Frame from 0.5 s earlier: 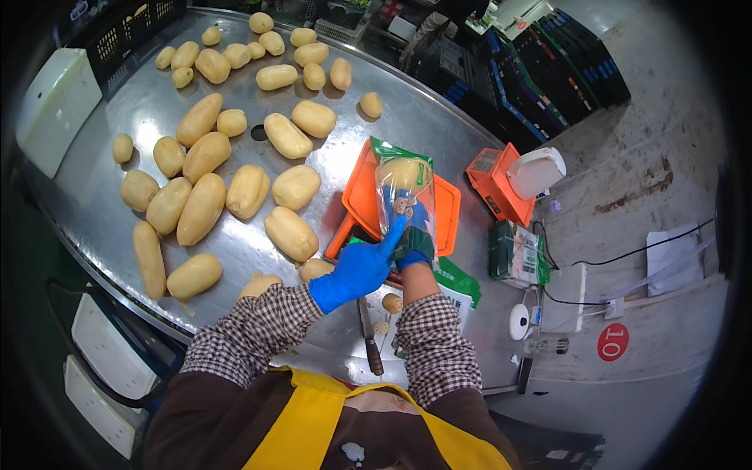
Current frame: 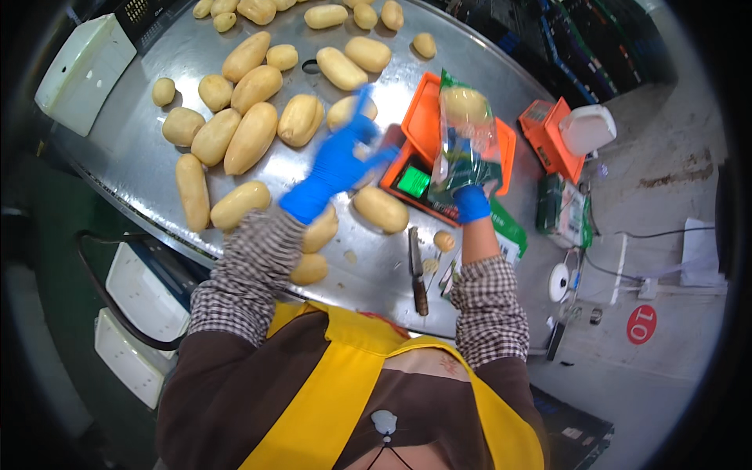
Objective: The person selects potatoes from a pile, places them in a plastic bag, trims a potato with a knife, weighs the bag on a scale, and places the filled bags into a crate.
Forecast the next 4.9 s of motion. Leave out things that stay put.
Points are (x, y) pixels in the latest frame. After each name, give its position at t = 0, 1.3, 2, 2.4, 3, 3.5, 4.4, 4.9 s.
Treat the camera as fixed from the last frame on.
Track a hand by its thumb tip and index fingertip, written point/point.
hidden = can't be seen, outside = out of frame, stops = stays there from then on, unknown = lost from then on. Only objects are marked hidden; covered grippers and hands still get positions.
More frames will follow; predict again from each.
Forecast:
clear and green plastic bag: (465, 139) (465, 136) (465, 136) (465, 136) (466, 127) (468, 141) (471, 154) (519, 342)
small oval potato: (282, 56) (282, 56) (304, 52) (434, 214) (463, 192) (456, 194) (473, 153) hidden
left hand: (384, 151)/(369, 125) (261, 113)/(257, 89) (309, 69)/(304, 41) (416, 194)/(418, 191) (437, 143)/(429, 153) (443, 174)/(438, 179) (444, 167)/(430, 193) (526, 322)/(527, 321)
right hand: (447, 157)/(448, 147) (310, 284)/(317, 258) (330, 269)/(342, 245) (412, 232)/(450, 213) (475, 213)/(465, 178) (440, 201)/(476, 182) (451, 187)/(470, 179) (472, 383)/(499, 382)

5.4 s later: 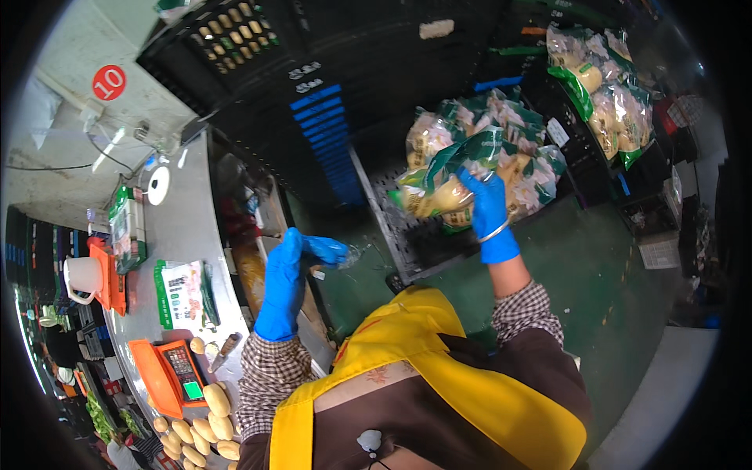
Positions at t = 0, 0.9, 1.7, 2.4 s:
large tapered potato: outside outside outside (208, 453)
left hand: (289, 231)/(330, 256) (252, 387)/(264, 382) outside (190, 467)/(195, 453)
right hand: (460, 175)/(461, 168) (322, 200)/(313, 187) (267, 418)/(250, 415) (211, 443)/(184, 448)

